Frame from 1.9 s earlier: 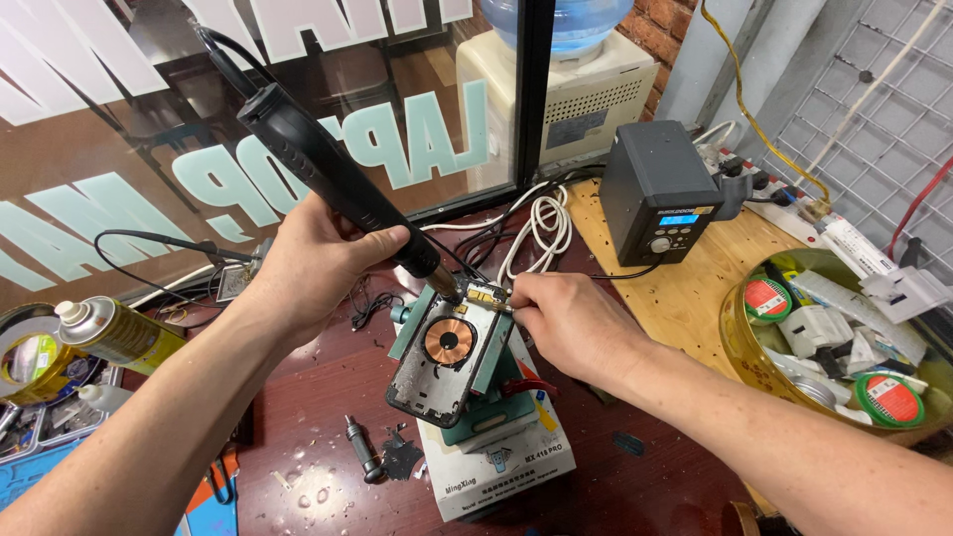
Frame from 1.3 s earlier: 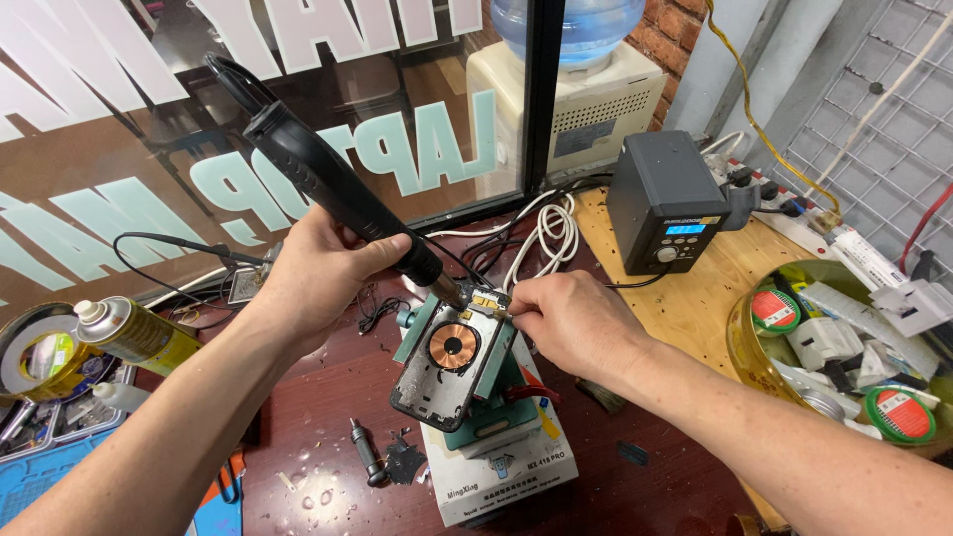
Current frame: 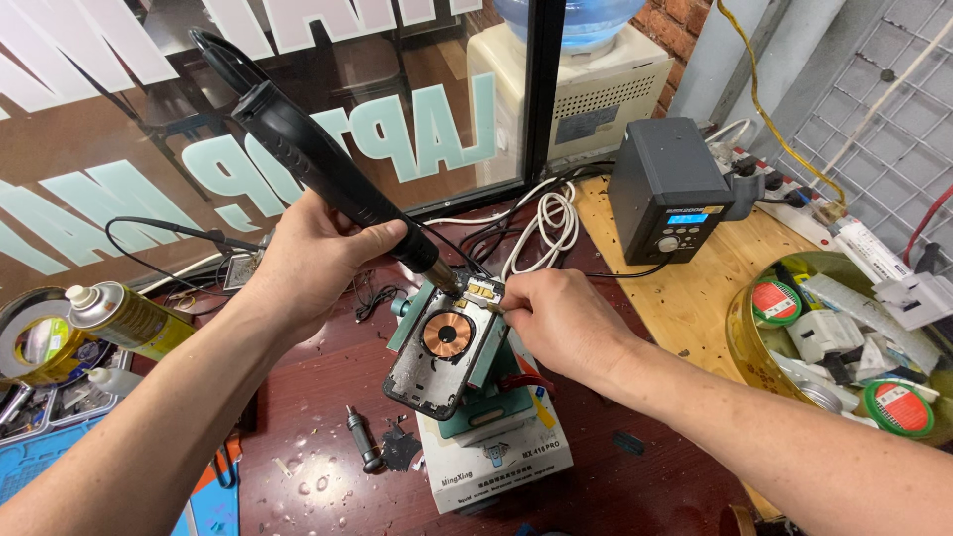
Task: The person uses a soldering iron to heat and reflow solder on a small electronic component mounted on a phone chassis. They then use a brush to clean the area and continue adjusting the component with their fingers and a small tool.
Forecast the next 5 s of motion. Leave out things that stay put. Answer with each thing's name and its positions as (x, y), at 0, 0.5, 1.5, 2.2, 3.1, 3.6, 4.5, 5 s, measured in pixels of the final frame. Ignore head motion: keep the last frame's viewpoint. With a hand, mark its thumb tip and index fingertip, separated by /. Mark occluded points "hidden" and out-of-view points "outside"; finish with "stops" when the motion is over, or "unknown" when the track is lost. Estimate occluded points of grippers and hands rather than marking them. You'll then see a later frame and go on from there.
black hot air gun: (335, 177) (285, 158) (327, 182) (341, 169) (317, 187) (330, 186) (331, 182) (310, 188)
thin metal pry tool: (493, 307) (499, 308) (495, 309) (504, 291) (501, 306) (495, 307) (495, 303) (510, 283)
left hand: (398, 226)/(385, 216) (356, 192)/(346, 187) (395, 224)/(379, 213) (397, 210)/(380, 196) (379, 228)/(374, 222) (397, 226)/(386, 220) (395, 230)/(380, 221) (377, 235)/(370, 230)
right hand: (513, 313)/(505, 316) (517, 310)/(508, 308) (509, 316)/(508, 314) (520, 294)/(517, 295) (519, 311)/(515, 312) (514, 313)/(508, 318) (513, 304)/(506, 310) (522, 290)/(528, 291)

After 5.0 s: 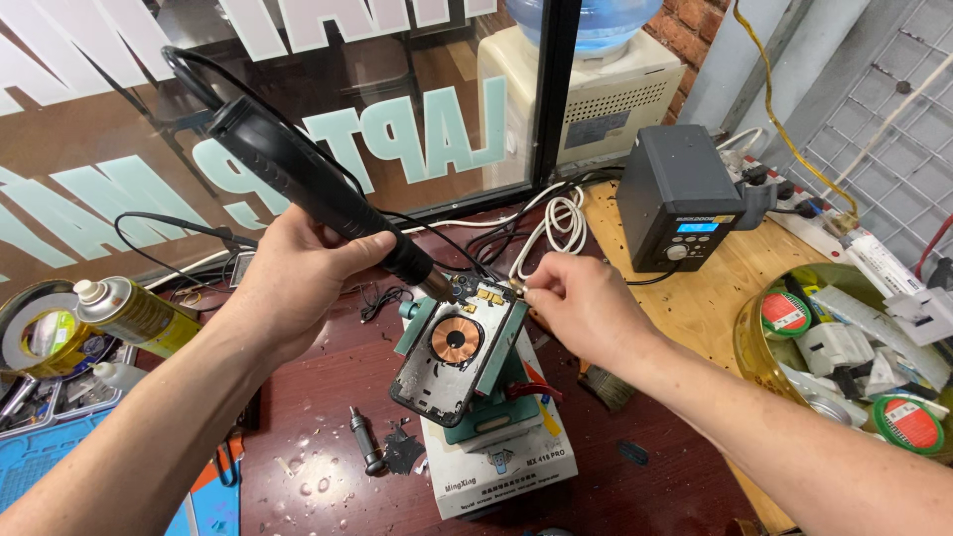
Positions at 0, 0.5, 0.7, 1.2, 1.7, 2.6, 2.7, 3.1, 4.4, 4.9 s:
black hot air gun: (320, 189) (338, 191) (339, 190) (324, 191) (291, 195) (313, 201) (318, 201) (318, 202) (323, 201) (326, 202)
thin metal pry tool: (517, 287) (505, 310) (501, 310) (512, 289) (507, 310) (505, 314) stops
left hand: (385, 237)/(378, 231) (398, 235)/(385, 223) (399, 232)/(387, 218) (385, 233)/(382, 231) (356, 239)/(348, 234) (380, 240)/(370, 233) stops
right hand: (529, 295)/(535, 296) (518, 322)/(518, 326) (512, 319)/(514, 322) (519, 299)/(524, 303) (520, 316)/(523, 313) (518, 320)/(520, 319) (521, 322)/(522, 321) (517, 327)/(522, 328) stops

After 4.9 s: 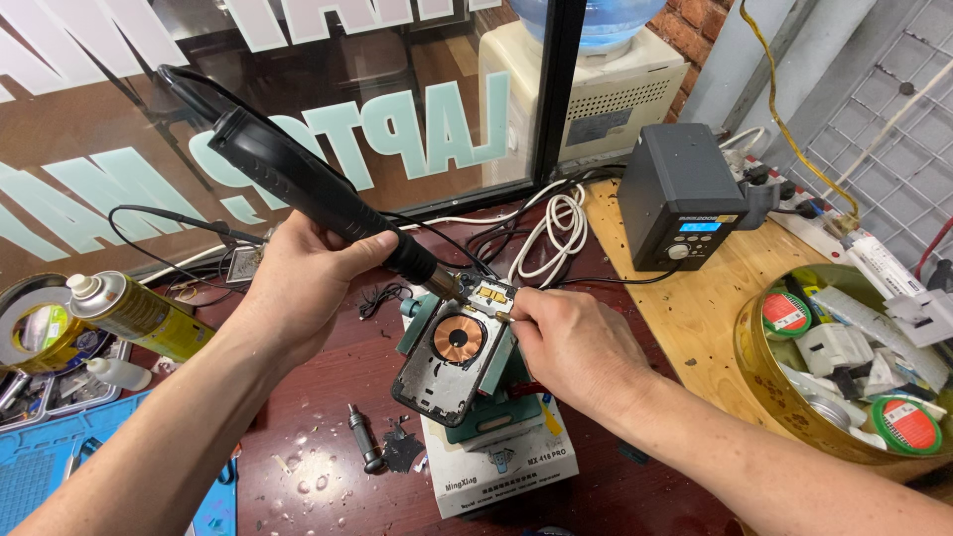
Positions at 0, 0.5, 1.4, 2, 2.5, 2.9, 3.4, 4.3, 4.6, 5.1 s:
black hot air gun: (326, 197) (311, 201) (314, 198) (203, 217) (320, 205) (299, 210) (246, 216) (311, 207) stops
thin metal pry tool: (502, 314) (487, 316) (502, 311) (510, 307) (492, 303) (510, 285) (504, 308) (497, 307) (489, 307) (485, 305)
left hand: (388, 237)/(372, 224) (378, 240)/(362, 230) (384, 240)/(363, 226) (271, 241)/(264, 237) (383, 238)/(368, 232) (362, 244)/(345, 238) (316, 248)/(306, 241) (377, 248)/(358, 233) stops
right hand: (518, 326)/(527, 329) (507, 327)/(513, 323) (509, 315)/(519, 316) (518, 314)/(533, 319) (507, 312)/(514, 315) (519, 297)/(535, 307) (514, 312)/(528, 320) (509, 310)/(518, 313) (510, 315)/(513, 324) (503, 307)/(507, 315)

